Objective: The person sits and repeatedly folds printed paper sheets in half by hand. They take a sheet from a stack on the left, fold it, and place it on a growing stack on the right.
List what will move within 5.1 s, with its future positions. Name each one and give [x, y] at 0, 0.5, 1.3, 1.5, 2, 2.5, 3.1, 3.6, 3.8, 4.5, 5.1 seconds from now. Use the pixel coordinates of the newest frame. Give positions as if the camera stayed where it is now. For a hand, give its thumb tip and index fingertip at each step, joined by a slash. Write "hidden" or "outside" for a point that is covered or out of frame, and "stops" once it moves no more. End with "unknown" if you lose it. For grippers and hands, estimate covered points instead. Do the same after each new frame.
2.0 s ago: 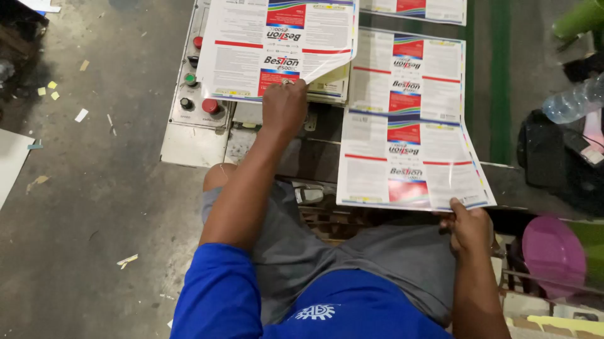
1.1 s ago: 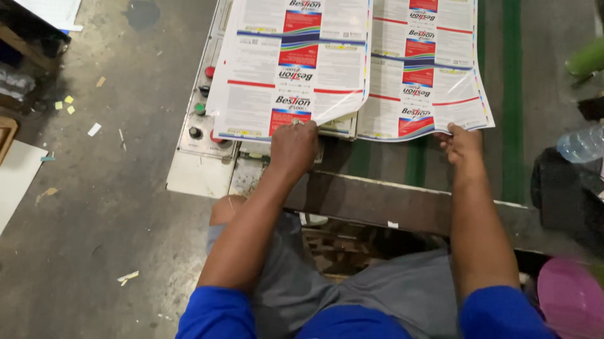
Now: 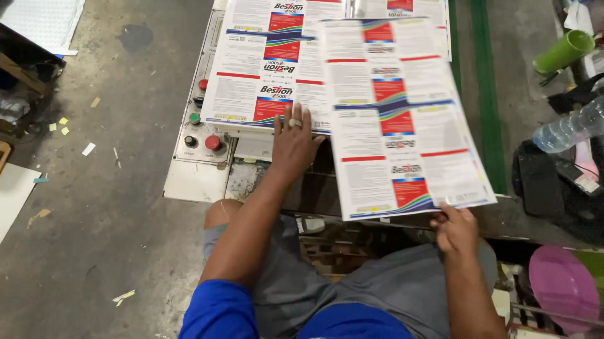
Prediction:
printed label sheet: [394, 108] [405, 109] [407, 30] [407, 30] [407, 30] hidden hidden hidden hidden hidden hidden
printed label sheet: [278, 42] [291, 45] [310, 69] [331, 87] [413, 133] [405, 92] [406, 43] [406, 43] [406, 43] hidden hidden
printed label sheet: hidden hidden [231, 51] [231, 51] [231, 51] [286, 50] [322, 83] [400, 115] [409, 135] [403, 88] [407, 52]
printed label sheet: hidden hidden hidden hidden hidden hidden [283, 54] [283, 54] [283, 54] [285, 60] [340, 110]
left hand: [322, 137]/[308, 111] [305, 136]/[305, 136] [360, 176]/[356, 170] [364, 179]/[363, 165] [317, 150]/[303, 116] [303, 135]/[303, 137] [372, 194]/[364, 181] [322, 130]/[304, 101] [314, 137]/[304, 111] [306, 135]/[306, 137] [373, 192]/[366, 177]
right hand: [443, 204]/[446, 201] [440, 186]/[439, 179] [380, 174]/[366, 169] [396, 175]/[394, 167] [459, 213]/[458, 205] [441, 161]/[438, 157] [378, 183]/[368, 174] [451, 206]/[449, 201] [458, 215]/[456, 211] [439, 165]/[432, 164] [403, 184]/[398, 177]

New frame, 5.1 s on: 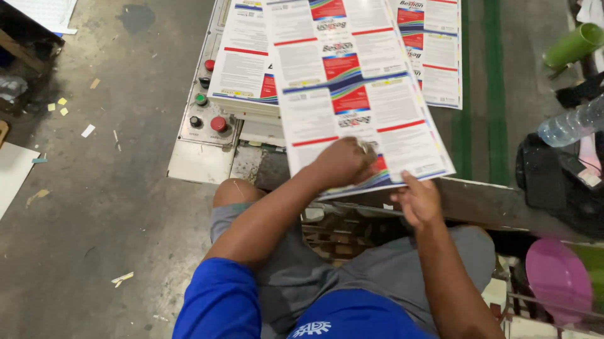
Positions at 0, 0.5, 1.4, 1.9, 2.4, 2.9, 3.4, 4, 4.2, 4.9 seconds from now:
printed label sheet: [347, 85] [409, 127] [411, 40] [411, 40] [411, 40] hidden hidden hidden hidden hidden
printed label sheet: [243, 42] [243, 42] [293, 36] [336, 82] [411, 119] [416, 108] [499, 49] stops
printed label sheet: hidden hidden hidden [243, 48] [243, 48] [298, 42] [330, 40] [408, 121] [431, 130] [436, 118]
printed label sheet: hidden hidden hidden hidden hidden hidden hidden [301, 28] [301, 28] [315, 44]
left hand: [374, 179]/[368, 164] [322, 125]/[315, 97] [325, 119]/[323, 121] [369, 176]/[366, 164] [326, 130]/[312, 96] [314, 117]/[314, 117] [327, 126]/[330, 119] [337, 155]/[338, 143] [322, 124]/[309, 93] [303, 126]/[306, 121]
right hand: [404, 173]/[399, 166] [459, 212]/[459, 205] [431, 156]/[428, 152] [394, 175]/[390, 169] [460, 209]/[460, 202] [443, 188]/[439, 182] [409, 185]/[405, 177] [418, 191]/[420, 183] [444, 196]/[441, 190] [421, 174]/[417, 168]

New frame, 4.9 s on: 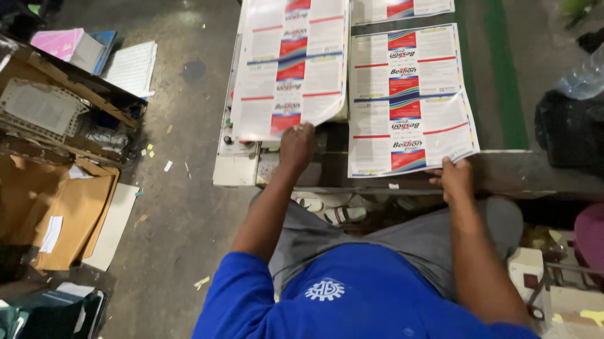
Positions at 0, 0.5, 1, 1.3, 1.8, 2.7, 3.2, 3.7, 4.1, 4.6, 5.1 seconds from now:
printed label sheet: [405, 97] [386, 37] [386, 37] [386, 37] hidden hidden hidden hidden hidden hidden hidden
printed label sheet: [293, 61] [298, 88] [361, 121] [411, 127] [412, 111] [411, 51] [411, 51] hidden hidden hidden hidden
printed label sheet: hidden [266, 66] [266, 66] [266, 66] [295, 69] [355, 103] [418, 131] [406, 101] [414, 59] stops
printed label sheet: hidden hidden hidden hidden hidden [275, 57] [293, 64] [298, 76] [298, 78] [354, 110] [430, 141]
printed label sheet: hidden hidden hidden hidden hidden hidden hidden hidden hidden [268, 79] [299, 73]
left hand: [307, 134]/[309, 129] [335, 174]/[335, 163] [344, 153]/[347, 143] [322, 146]/[303, 118] [305, 142]/[307, 138] [376, 186]/[366, 159] [302, 141]/[299, 124] [309, 153]/[305, 148] [302, 145]/[304, 135] [374, 188]/[373, 169] [306, 152]/[306, 138]
right hand: [445, 157]/[440, 152] [417, 151]/[417, 157] [445, 190]/[442, 182] [479, 210]/[477, 204] [466, 179]/[461, 172] [424, 188]/[419, 184] [473, 223]/[470, 219] [446, 190]/[443, 185] [434, 185]/[434, 178] [414, 189]/[410, 182] [478, 231]/[475, 225]

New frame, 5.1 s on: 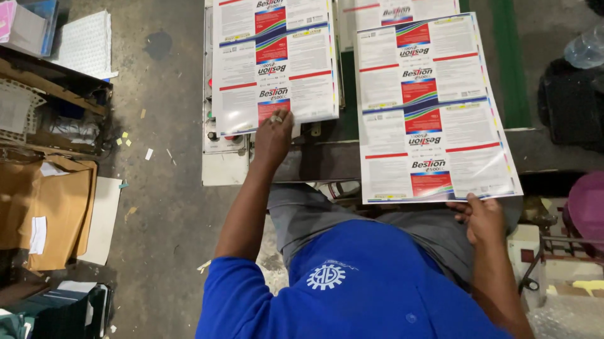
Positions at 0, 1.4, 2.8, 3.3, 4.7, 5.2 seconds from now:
printed label sheet: [421, 106] [416, 20] hidden hidden hidden hidden
printed label sheet: [272, 40] [329, 90] [383, 48] [383, 48] hidden hidden
printed label sheet: hidden [233, 40] [283, 61] [336, 92] [371, 59] [371, 59]
printed label sheet: hidden hidden [214, 56] [214, 56] [284, 63] [344, 95]
left hand: [290, 128]/[289, 112] [354, 150]/[346, 131] [307, 148]/[309, 129] [361, 156]/[358, 139] [315, 149]/[317, 136] [355, 155]/[349, 142]
right hand: [469, 194]/[466, 188] [408, 163]/[403, 158] [429, 164]/[428, 155] [419, 163]/[416, 158] [423, 170]/[419, 163] [419, 167]/[415, 164]

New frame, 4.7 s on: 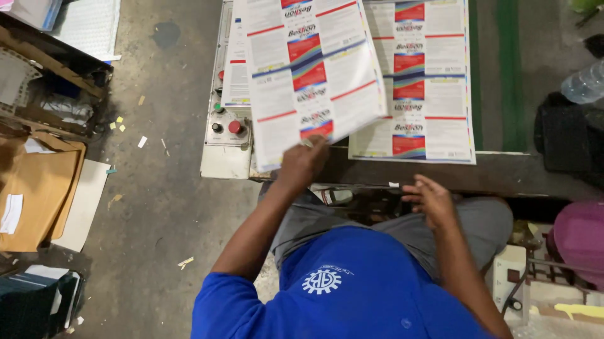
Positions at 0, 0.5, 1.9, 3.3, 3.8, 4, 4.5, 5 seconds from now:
printed label sheet: [308, 61] [357, 100] [408, 78] [408, 78] hidden hidden hidden hidden
printed label sheet: [236, 57] [236, 57] [287, 51] [408, 131] [393, 92] [394, 71] outside outside
printed label sheet: hidden hidden hidden [278, 27] [280, 29] [278, 28] [279, 28] [344, 76]
left hand: [320, 151]/[323, 138] [358, 161]/[354, 148] [303, 135]/[304, 125] [286, 116]/[276, 96] [278, 111]/[276, 110] [275, 115]/[276, 112] [277, 118]/[277, 111] [365, 168]/[364, 159]
right hand: [420, 182]/[417, 175] [418, 179]/[414, 176] [433, 164]/[430, 159] [459, 209]/[458, 205] [430, 166]/[429, 164] [429, 141]/[428, 137] [418, 114]/[414, 115] [397, 154]/[394, 150]

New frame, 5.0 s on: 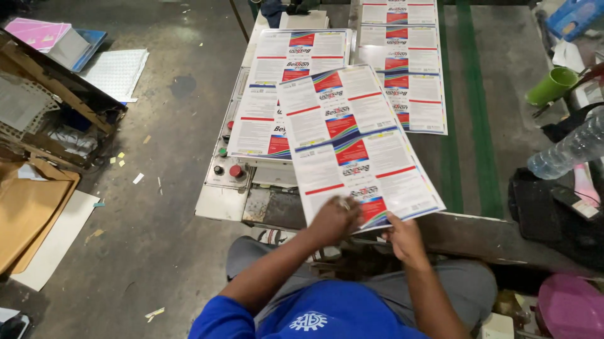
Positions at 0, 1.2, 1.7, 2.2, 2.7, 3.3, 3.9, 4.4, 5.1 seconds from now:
printed label sheet: [347, 139] [399, 120] [404, 89] [404, 89] hidden hidden hidden hidden hidden
printed label sheet: [274, 83] [301, 98] [344, 138] [408, 178] [399, 145] [408, 101] [408, 101] hidden hidden
printed label sheet: hidden hidden [271, 90] [298, 96] [302, 112] [341, 141] [405, 179] [403, 168] [412, 119]
printed label sheet: hidden hidden hidden hidden hidden [268, 109] [303, 108] [311, 119] [337, 140]
left hand: [359, 221]/[359, 213] [294, 167]/[295, 164] [361, 220]/[358, 200] [296, 170]/[295, 156] [294, 183]/[297, 180] [360, 230]/[367, 213] [294, 177]/[297, 163] [298, 181]/[304, 172] [364, 234]/[369, 214]
right hand: [388, 213]/[386, 209] [411, 181]/[407, 181] [389, 220]/[386, 214] [444, 266]/[443, 263] [424, 210]/[421, 208] [381, 223]/[377, 217] [450, 268]/[450, 263] [430, 243]/[428, 239] [386, 229]/[380, 222]

